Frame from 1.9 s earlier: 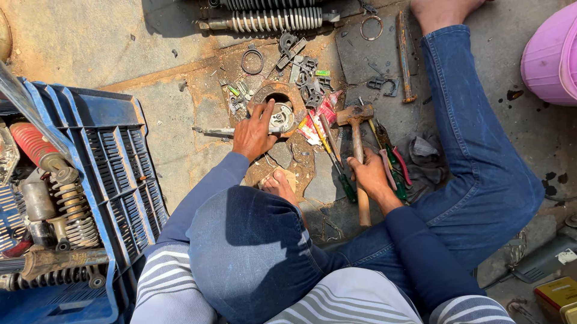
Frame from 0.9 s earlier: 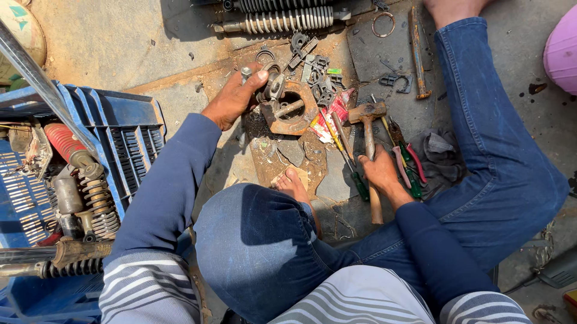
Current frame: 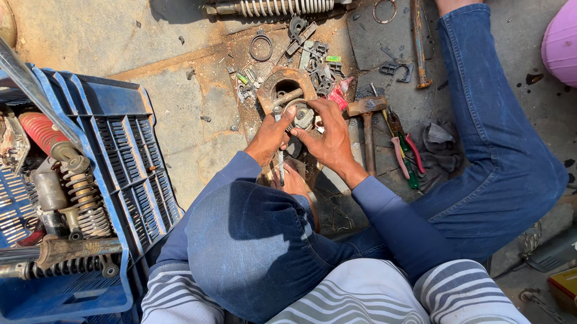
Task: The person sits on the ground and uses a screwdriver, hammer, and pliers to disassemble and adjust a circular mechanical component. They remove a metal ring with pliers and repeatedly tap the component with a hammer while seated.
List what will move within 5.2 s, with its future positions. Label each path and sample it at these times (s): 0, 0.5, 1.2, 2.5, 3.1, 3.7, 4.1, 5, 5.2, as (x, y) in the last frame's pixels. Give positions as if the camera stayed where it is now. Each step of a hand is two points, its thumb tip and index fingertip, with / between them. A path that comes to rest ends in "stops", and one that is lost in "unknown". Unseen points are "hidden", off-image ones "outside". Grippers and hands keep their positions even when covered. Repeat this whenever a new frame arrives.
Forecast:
round metal component: (299, 115) (301, 111) (295, 105) (294, 111) (293, 108) (294, 109) (293, 106) (290, 92) (283, 84)
wooden-handled hammer: (368, 132) (368, 132) (368, 132) (317, 111) (316, 110) (310, 108) (324, 107) (364, 121) (362, 118)
thin silver metal rod: (280, 153) (263, 133) (253, 126) (258, 148) stops
left hand: (291, 105)/(291, 116) (274, 115)/(282, 120) (269, 111)/(275, 118) (314, 120)/(292, 88) (311, 119)/(293, 84) (312, 120)/(291, 86) (311, 122)/(290, 86) (308, 118)/(287, 63) (299, 118)/(287, 51)
right hand: (293, 133)/(309, 101) (300, 126)/(309, 100) (324, 132)/(338, 112) (319, 132)/(324, 102) (322, 131)/(316, 102) (320, 135)/(313, 108) (330, 129)/(331, 101) (355, 127)/(369, 125) (354, 126)/(368, 124)

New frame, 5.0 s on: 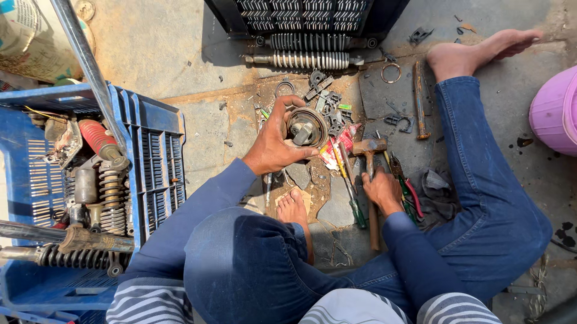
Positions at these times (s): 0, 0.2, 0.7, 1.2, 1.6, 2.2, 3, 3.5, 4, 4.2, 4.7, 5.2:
round metal component: (305, 129) (299, 120) (321, 126) (333, 129) (330, 126) (328, 117) (322, 110) (326, 105) (303, 114) (301, 114) (303, 107) (308, 103)
wooden-handled hammer: (371, 167) (370, 168) (372, 170) (371, 172) (371, 172) (371, 174) (371, 179) (373, 186) (389, 187) stops
red and pink handled pliers: (402, 182) (402, 182) (402, 182) (402, 182) (402, 182) (402, 182) (402, 182) (402, 182) (402, 182) (402, 182) (400, 165) (368, 195)
left hand: (318, 153)/(305, 105) (309, 149)/(305, 95) (343, 157)/(322, 100) (339, 148)/(339, 101) (345, 144)/(335, 93) (349, 144)/(333, 88) (347, 142)/(328, 85) (335, 136)/(331, 81) (316, 132)/(312, 95) (307, 119)/(309, 80) (301, 88)/(305, 77) (306, 91)/(316, 69)
right hand: (361, 171)/(375, 171) (361, 170)/(374, 171) (362, 167)/(375, 166) (363, 170)/(376, 170) (362, 171)/(376, 171) (363, 172)/(376, 171) (362, 172)/(375, 170) (361, 172)/(374, 171) (379, 163)/(387, 166) (396, 169)/(411, 164) (394, 171)/(407, 169) (358, 201)/(341, 191)

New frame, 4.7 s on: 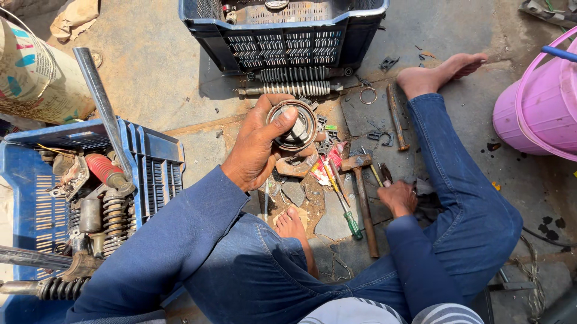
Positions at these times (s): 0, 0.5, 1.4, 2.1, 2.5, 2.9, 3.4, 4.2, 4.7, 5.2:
round metal component: (292, 125) (296, 121) (301, 128) (306, 135) (299, 127) (303, 130) (297, 138) (298, 123) (271, 114) (276, 120)
red and pink handled pliers: (386, 176) (358, 192) (332, 185) (333, 194) (329, 194) (334, 193) (343, 198) (361, 184) (367, 185) (381, 196)
left hand: (289, 109)/(292, 101) (294, 111)/(301, 93) (305, 125)/(310, 104) (325, 132)/(320, 112) (314, 116)/(313, 104) (315, 124)/(315, 107) (312, 132)/(314, 115) (300, 102)/(299, 94) (260, 85)/(274, 85) (266, 93)/(279, 93)
right hand: (383, 186)/(396, 184) (350, 209)/(334, 203) (330, 221)/(308, 199) (325, 229)/(305, 229) (321, 230)/(302, 229) (322, 233)/(306, 232) (330, 233)/(321, 238) (343, 226)/(329, 230) (357, 205)/(357, 205) (383, 217)/(384, 221)

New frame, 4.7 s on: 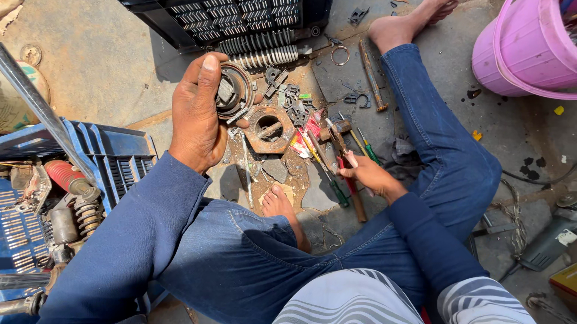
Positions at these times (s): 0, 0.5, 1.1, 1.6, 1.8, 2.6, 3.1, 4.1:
round metal component: (229, 91) (235, 98) (261, 103) (283, 111) (286, 111) (303, 136) (295, 128) (263, 142)
red and pink handled pliers: (343, 153) (363, 161) (342, 140) (353, 141) (355, 143) (335, 183) (320, 189) (299, 205)
left hand: (208, 60)/(228, 57) (215, 69)/(235, 66) (261, 94)/(254, 74) (292, 125)/(282, 93) (293, 129)/(291, 99) (312, 145)/(323, 117) (314, 121)/(309, 113) (216, 108)/(271, 114)
right hand: (343, 171)/(344, 171) (370, 178)/(373, 182) (345, 168)/(340, 163) (350, 170)/(344, 161) (353, 174)/(348, 162) (353, 211)/(334, 216) (327, 218)/(312, 222) (322, 235)/(288, 242)

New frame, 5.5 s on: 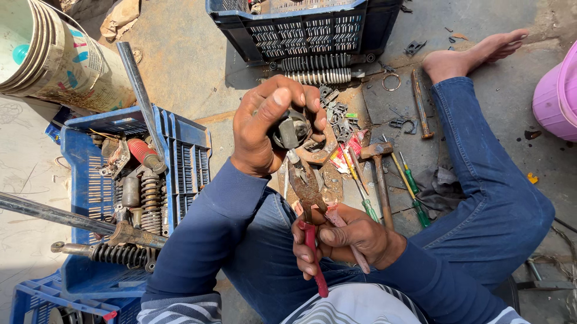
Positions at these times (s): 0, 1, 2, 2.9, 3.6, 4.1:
round metal component: (290, 129) (303, 117) (304, 121) (263, 100) (289, 130) (308, 138)
red and pink handled pliers: (311, 200) (335, 194) (336, 193) (380, 179) (408, 185) (401, 185)
left hand: (282, 94)/(297, 105) (308, 97)/(317, 103) (319, 125)/(317, 103) (279, 99)/(270, 86) (307, 125)/(301, 115) (320, 131)/(325, 119)
right hand: (327, 229)/(300, 235) (346, 218)/(321, 222) (351, 220)/(323, 223) (374, 190)/(379, 195) (402, 190)/(417, 186) (302, 169)/(321, 118)

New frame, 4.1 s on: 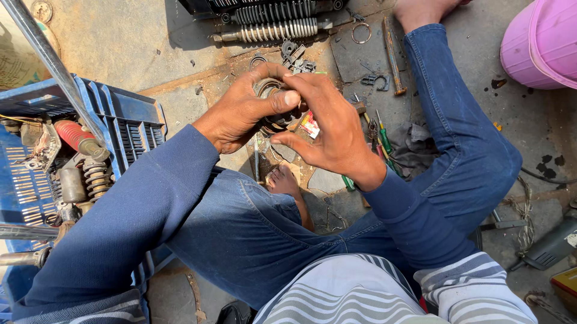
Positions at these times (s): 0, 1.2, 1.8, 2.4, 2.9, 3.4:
round metal component: (275, 103) (267, 111) (259, 107) (267, 108) (281, 106) (283, 110)
left hand: (289, 95)/(292, 79) (275, 74)/(288, 88) (263, 93)/(280, 78) (264, 81)/(288, 77) (269, 108)/(296, 82) (279, 108)/(304, 87)
right hand: (272, 140)/(289, 79) (365, 136)/(374, 112) (396, 144)/(403, 136) (397, 136)/(401, 129) (290, 137)/(301, 92) (287, 130)/(292, 95)

